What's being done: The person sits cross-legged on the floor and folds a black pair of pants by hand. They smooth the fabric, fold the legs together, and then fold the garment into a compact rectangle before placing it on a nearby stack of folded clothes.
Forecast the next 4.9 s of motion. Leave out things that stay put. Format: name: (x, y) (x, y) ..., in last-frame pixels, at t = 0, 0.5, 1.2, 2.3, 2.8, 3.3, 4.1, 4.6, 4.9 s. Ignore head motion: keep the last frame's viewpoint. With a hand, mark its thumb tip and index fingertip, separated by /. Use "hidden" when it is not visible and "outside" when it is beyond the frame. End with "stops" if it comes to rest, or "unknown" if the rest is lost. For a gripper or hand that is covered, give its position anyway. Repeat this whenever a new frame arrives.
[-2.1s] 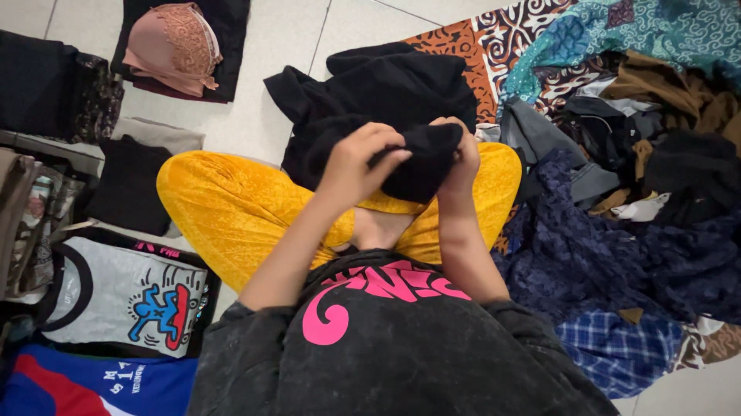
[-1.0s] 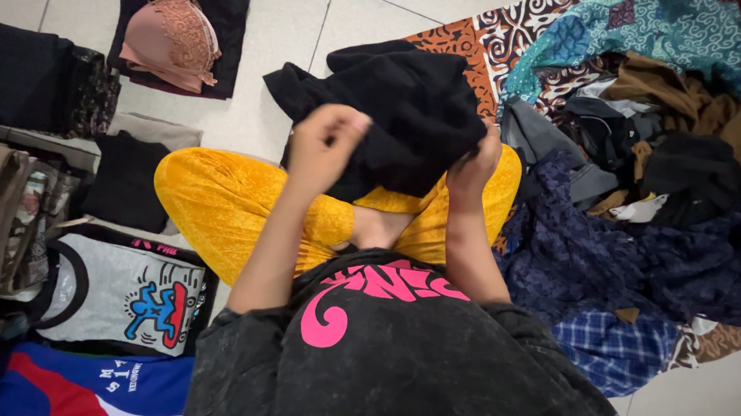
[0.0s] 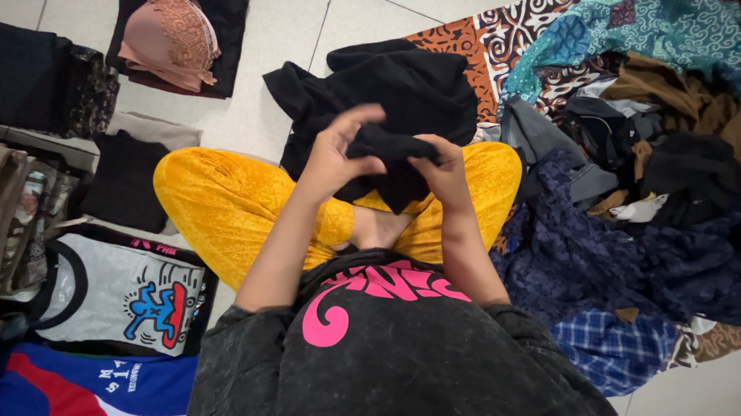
black garment: (388, 116) (391, 100) (380, 103) (416, 124) (371, 92) (387, 23) (374, 102) (389, 96) (430, 91)
left hand: (383, 161)/(375, 116) (330, 112)/(302, 85) (315, 112)/(306, 103) (381, 115)/(381, 85) outside unknown
right hand: (408, 154)/(409, 140) (481, 86)/(517, 70) (389, 125)/(392, 121) (484, 45)/(459, 45) (446, 90)/(469, 28) outside (410, 119)/(431, 73) (499, 56)/(526, 53) (581, 24)/(603, 33)

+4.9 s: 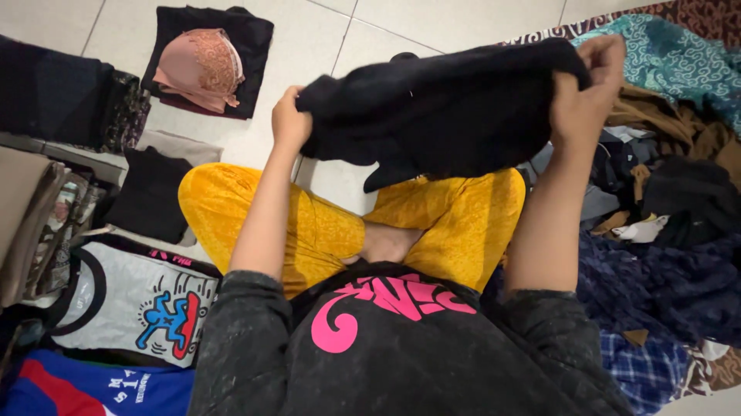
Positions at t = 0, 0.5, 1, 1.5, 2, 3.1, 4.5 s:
black garment: (431, 116) (437, 85) (419, 143) (414, 84) (379, 119) (382, 106) (383, 101)
left hand: (297, 104)/(295, 84) (245, 33)/(248, 9) (303, 97)/(302, 91) (368, 115)/(359, 105) (310, 152)/(318, 134) (343, 151)/(351, 123) (303, 95)/(302, 74)
right hand: (559, 57)/(578, 64) (631, 81)/(645, 69) (554, 132)/(558, 129) (473, 92)/(490, 70) (430, 138)/(430, 126) (420, 143)/(434, 134) (430, 131)/(426, 123)

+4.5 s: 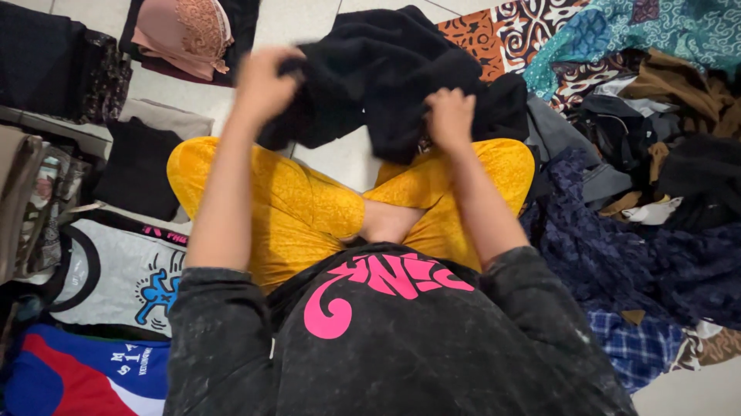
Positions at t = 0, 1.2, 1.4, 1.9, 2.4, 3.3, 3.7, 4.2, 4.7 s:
black garment: (384, 81) (414, 94) (389, 110) (308, 92) (327, 98) (309, 108) (326, 111) (380, 100) (425, 92)
left hand: (297, 76)/(296, 54) (371, 81)/(361, 52) (377, 98)/(366, 94) (195, 45)/(199, 18) (207, 54)/(212, 18) (175, 28)/(174, 5) (273, 52)/(278, 42) (271, 48)/(273, 44) (262, 26)/(257, 10)
right hand: (434, 112)/(430, 103) (475, 44)/(472, 49) (402, 102)/(419, 81) (401, 138)/(413, 138) (427, 71)/(417, 43) (426, 119)/(445, 103) (370, 120)/(376, 116) (495, 74)/(491, 64) (574, 23)/(581, 27)

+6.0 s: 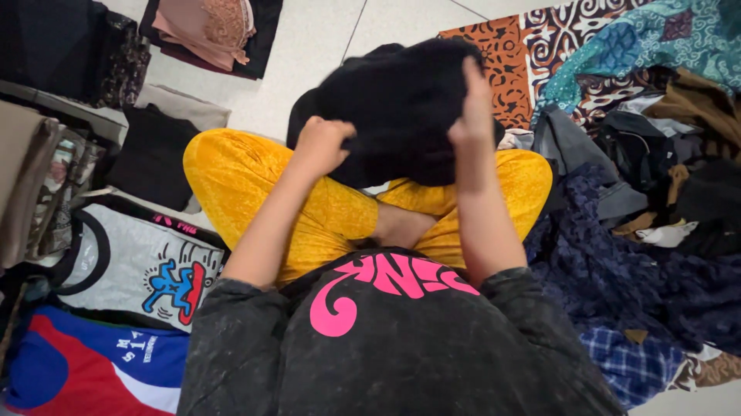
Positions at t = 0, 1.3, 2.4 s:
black garment: (396, 113) (406, 133) (393, 93)
left hand: (347, 147)/(347, 131) (391, 123)/(385, 111) (300, 85)/(302, 76)
right hand: (470, 63)/(454, 58) (432, 165)/(434, 161) (500, 120)/(506, 123)

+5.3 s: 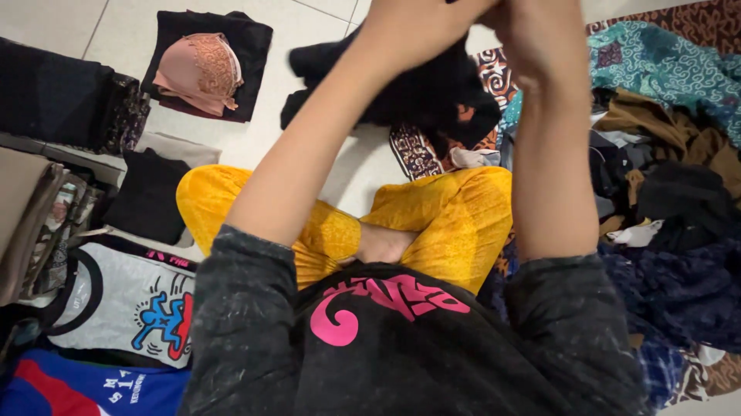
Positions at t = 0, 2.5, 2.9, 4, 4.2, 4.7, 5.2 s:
black garment: (411, 87) (454, 11) (350, 99) (351, 102) (362, 97) (431, 107) (432, 108)
right hand: outside (624, 63)/(625, 32) (431, 180)/(422, 169) (319, 190)/(319, 148) (341, 169)/(335, 133) (536, 121)/(520, 116) (534, 118)/(521, 110)

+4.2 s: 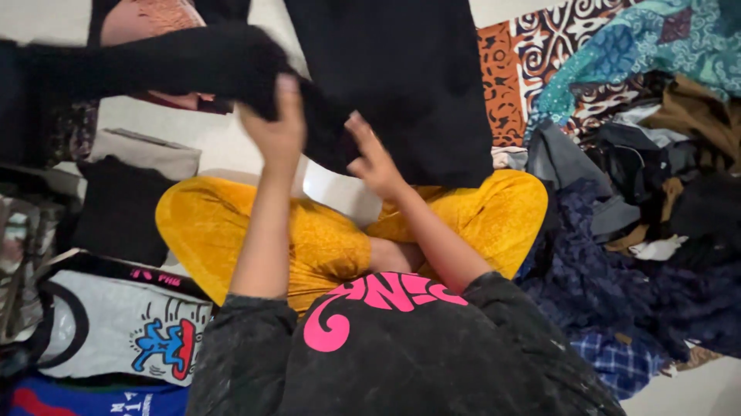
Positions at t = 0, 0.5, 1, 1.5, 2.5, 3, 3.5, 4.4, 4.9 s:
black garment: (388, 92) (457, 97) (457, 98) (432, 92) (421, 66) (424, 65) (404, 78) (394, 133) (409, 86)
left hand: (294, 84)/(281, 75) (464, 167)/(469, 129) (446, 158)/(447, 122) (389, 67)/(372, 76) (433, 133)/(420, 99) (433, 123)/(414, 84) (361, 7)/outside (394, 107)/(377, 70) (431, 108)/(423, 80)
right hand: (359, 165)/(352, 125) (569, 119)/(550, 109) (568, 117)/(555, 105) (518, 124)/(514, 122) (399, 34)/outside outside (501, 73)/(509, 83) outside (538, 146)/(544, 160)

